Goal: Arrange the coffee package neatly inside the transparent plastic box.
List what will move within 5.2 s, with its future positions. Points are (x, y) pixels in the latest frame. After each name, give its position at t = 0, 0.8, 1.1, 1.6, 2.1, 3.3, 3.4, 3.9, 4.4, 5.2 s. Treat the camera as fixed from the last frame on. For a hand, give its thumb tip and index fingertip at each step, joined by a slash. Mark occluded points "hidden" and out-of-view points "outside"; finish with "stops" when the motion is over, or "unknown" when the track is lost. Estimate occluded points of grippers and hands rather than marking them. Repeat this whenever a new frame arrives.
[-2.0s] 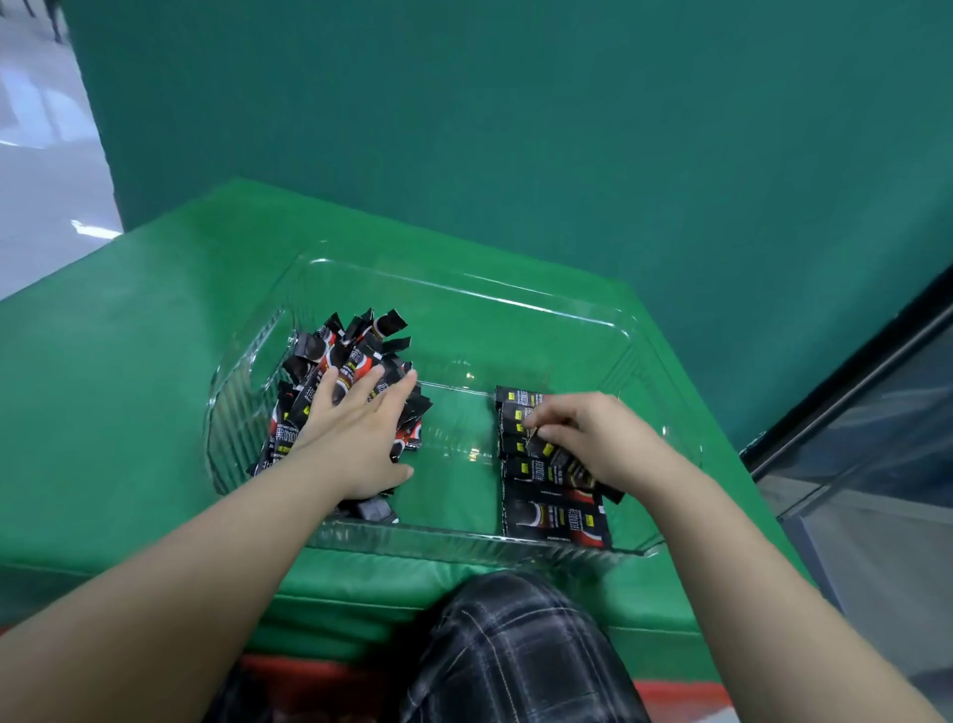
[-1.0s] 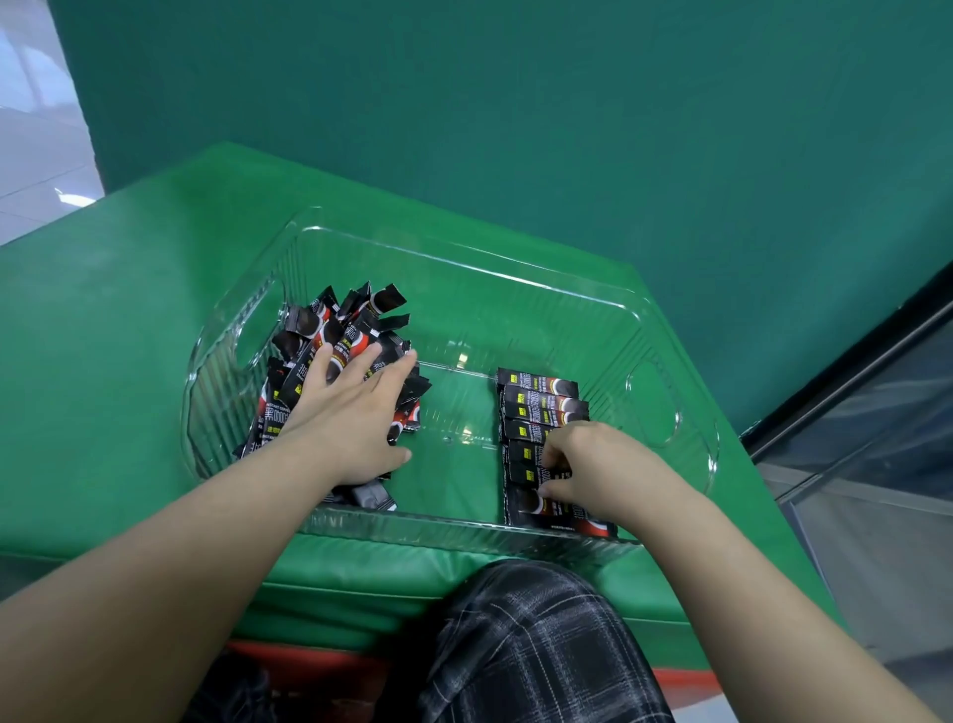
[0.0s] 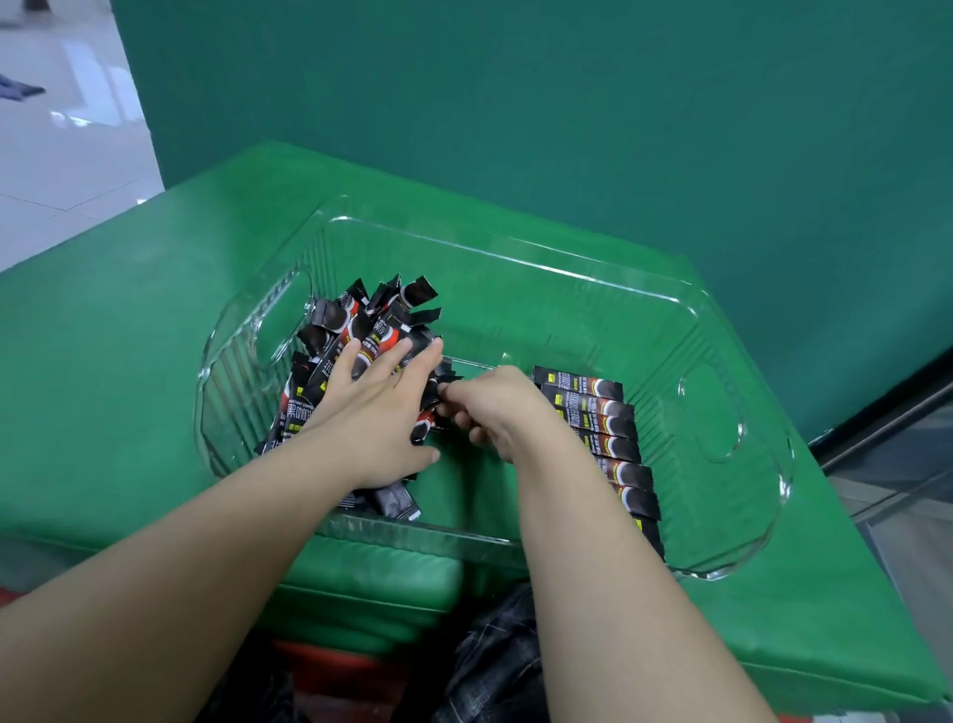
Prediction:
black coffee stick packet: (439, 394) (588, 371) (586, 456) (572, 510) (574, 506) (596, 522) (596, 522) (596, 522) hidden hidden
black coffee stick packet: hidden hidden hidden hidden hidden (503, 355) (509, 374) (576, 479) (574, 531) (590, 541)
right hand: (440, 391)/(445, 405) (573, 358)/(585, 378) (559, 457)/(567, 432) (536, 534)/(499, 500) (550, 511)/(518, 486) (504, 387)/(520, 381) (514, 402)/(539, 399) (578, 470)/(570, 463) (541, 502)/(511, 497) (553, 472)/(501, 481)

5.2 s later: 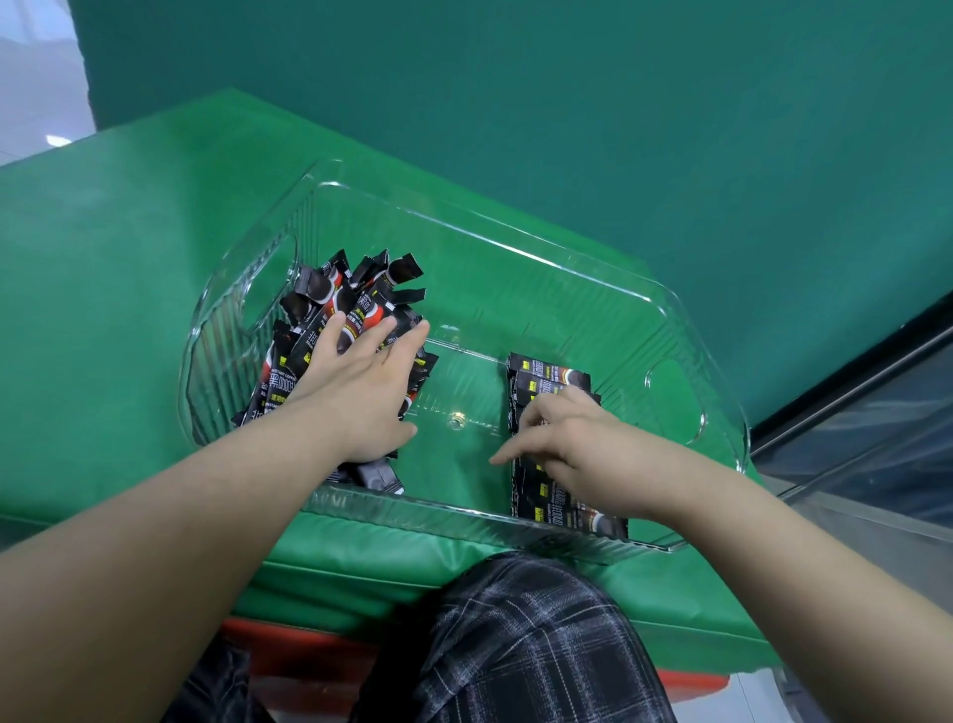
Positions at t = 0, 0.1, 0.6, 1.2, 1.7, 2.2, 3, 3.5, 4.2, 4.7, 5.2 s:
black coffee stick packet: hidden hidden hidden hidden hidden hidden (418, 378) (416, 378) (458, 357) (469, 361) (464, 348)
left hand: (419, 419)/(422, 309) (421, 419)/(423, 310) (421, 419)/(423, 310) (420, 418)/(422, 310) (420, 419)/(423, 311) (419, 419)/(421, 312) (420, 418)/(424, 311) (421, 419)/(425, 311) (418, 411)/(456, 340) (389, 394)/(399, 348) (387, 409)/(392, 366)
right hand: (532, 453)/(481, 461) (520, 466)/(478, 473) (523, 438)/(487, 476) (519, 418)/(489, 468) (514, 382)/(483, 424) (507, 348)/(482, 392) (500, 338)/(499, 365) (437, 363)/(449, 382) (469, 354)/(469, 359) (494, 362)/(489, 371) (431, 372)/(437, 382)

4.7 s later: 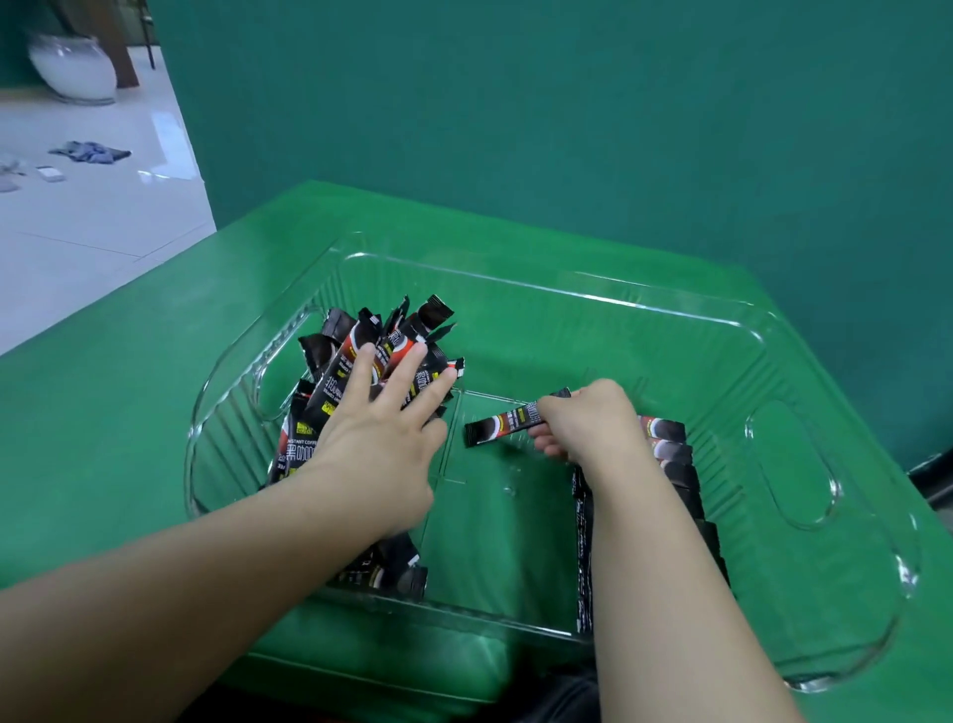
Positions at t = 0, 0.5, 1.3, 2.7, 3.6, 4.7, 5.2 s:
black coffee stick packet: (515, 420) (495, 412) stops
black coffee stick packet: hidden hidden (434, 530) (474, 431) stops
black coffee stick packet: hidden hidden (407, 338) (407, 338) (400, 337) (500, 411) (509, 447)
black and red coffee stick packet: hidden hidden hidden hidden hidden (503, 443) (488, 488)
left hand: (433, 462)/(445, 409) (429, 481)/(438, 429) (428, 481)/(434, 435) (435, 481)/(438, 430) (434, 480)/(438, 425) (437, 486)/(443, 432) (438, 485)/(442, 435)
right hand: (552, 415)/(543, 428) (473, 437)/(481, 446) (483, 516)/(486, 521) (441, 348)/(474, 355) (399, 307)/(411, 313) (540, 422)/(549, 420) (542, 461)/(569, 476)

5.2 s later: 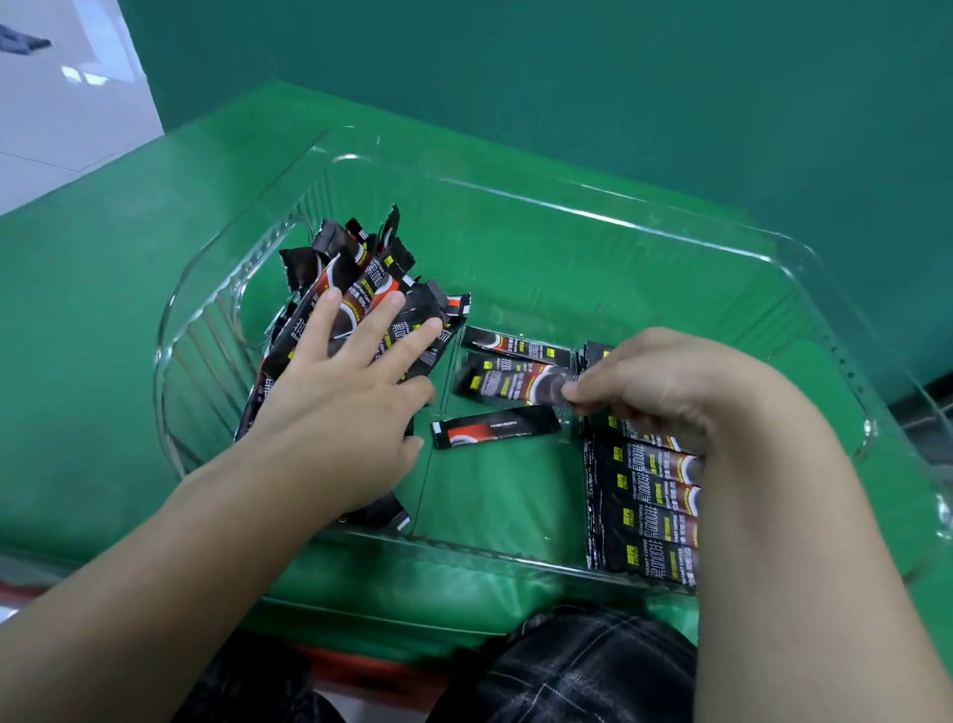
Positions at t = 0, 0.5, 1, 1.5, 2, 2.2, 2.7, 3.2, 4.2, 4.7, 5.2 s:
black coffee stick packet: (515, 367) (515, 367) (515, 367) (515, 367) (502, 367) (498, 366) (490, 361) stops
black coffee stick packet: (515, 385) (490, 479) (485, 453) (505, 421) (512, 429) (512, 429) (512, 429) (512, 429) (502, 412) (498, 411) (494, 410)
black and red coffee stick packet: (496, 426) (496, 426) (479, 423) (504, 392) (506, 396) (506, 396) (506, 396) (504, 397) (500, 385) (496, 386) (489, 384)
right hand: (552, 400)/(577, 416) (538, 462)/(545, 425) (486, 456)/(476, 424) (519, 406)/(511, 378) (538, 380)/(530, 362) (530, 376)/(522, 361) (500, 380)/(501, 365) (519, 403)/(497, 385) (529, 414)/(496, 397) (479, 419)/(497, 384) (486, 419)/(478, 399)

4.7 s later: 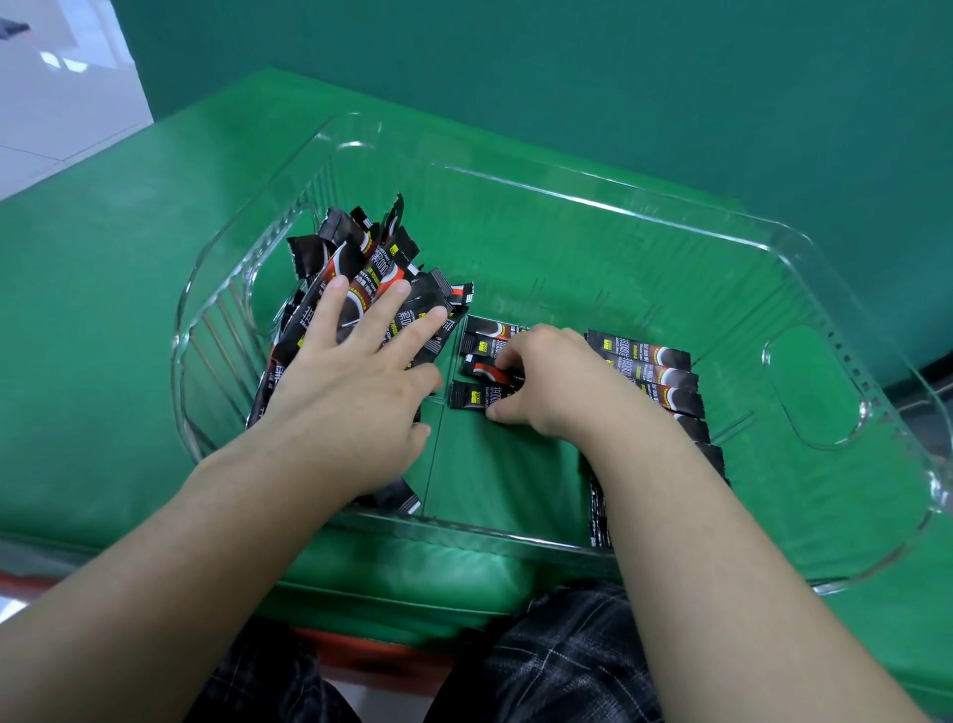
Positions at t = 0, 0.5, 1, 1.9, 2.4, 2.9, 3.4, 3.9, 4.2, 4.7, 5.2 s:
black and red coffee stick packet: (457, 295) (457, 295) (457, 295) (462, 289) (540, 362) (503, 436) (495, 464) (497, 458) (506, 461) (521, 465) (512, 463)
black coffee stick packet: hidden hidden hidden hidden (527, 398) (500, 424) (489, 425) (491, 425) (482, 429) (516, 431) (512, 429)
right hand: (483, 407)/(500, 372) (490, 407)/(482, 387) (517, 413)/(513, 399) (489, 290)/(497, 275) (604, 387)/(593, 381) (507, 442)/(506, 400) (511, 465)/(508, 443) (507, 454)/(496, 433) (463, 448)/(418, 413) (553, 448)/(546, 434) (518, 484)/(517, 454)

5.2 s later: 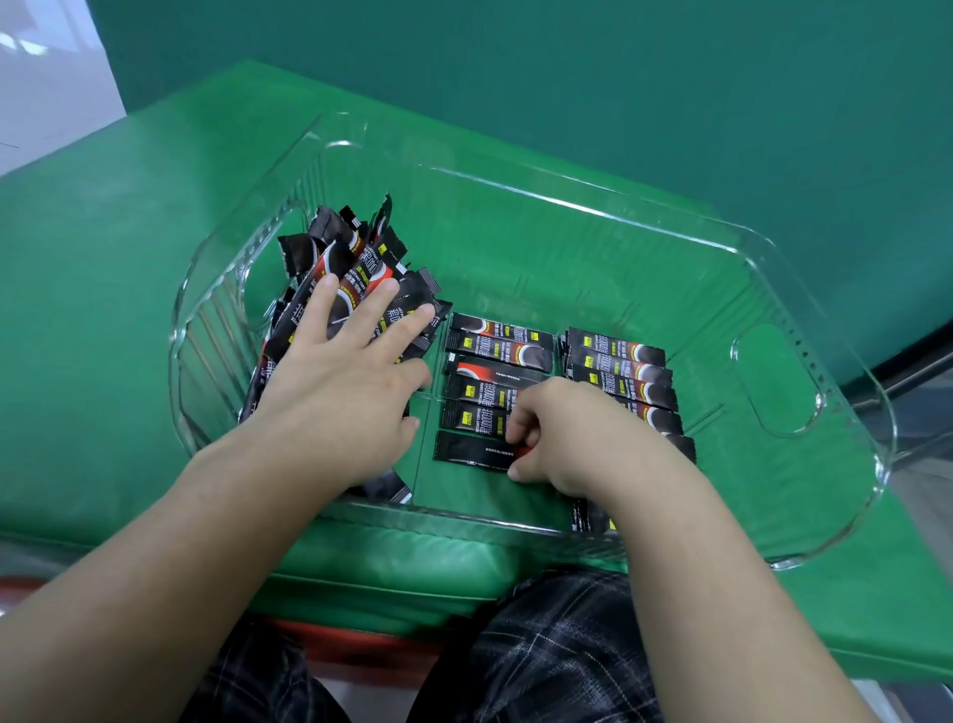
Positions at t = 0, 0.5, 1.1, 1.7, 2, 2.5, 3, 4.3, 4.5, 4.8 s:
black and red coffee stick packet: hidden hidden (422, 292) (425, 277) (475, 276) (498, 464) hidden (477, 481) stops
black and red coffee stick packet: hidden hidden (385, 490) (385, 490) (385, 490) (385, 490) (375, 484) (478, 502) (469, 500) (471, 500)
left hand: (434, 405)/(437, 360) (434, 402)/(439, 359) (436, 403)/(440, 353) (434, 404)/(438, 341) (435, 402)/(444, 324) (434, 400)/(445, 324) (425, 396)/(445, 325) (426, 386)/(447, 317) stops
right hand: (503, 474)/(501, 446) (488, 441)/(494, 397) (436, 305)/(450, 285) (422, 274)/(426, 277) (500, 269)/(511, 248) (539, 451)/(548, 469) (379, 487)/(392, 480) (520, 493)/(536, 502) (470, 501)/(472, 476) (482, 514)/(486, 496)

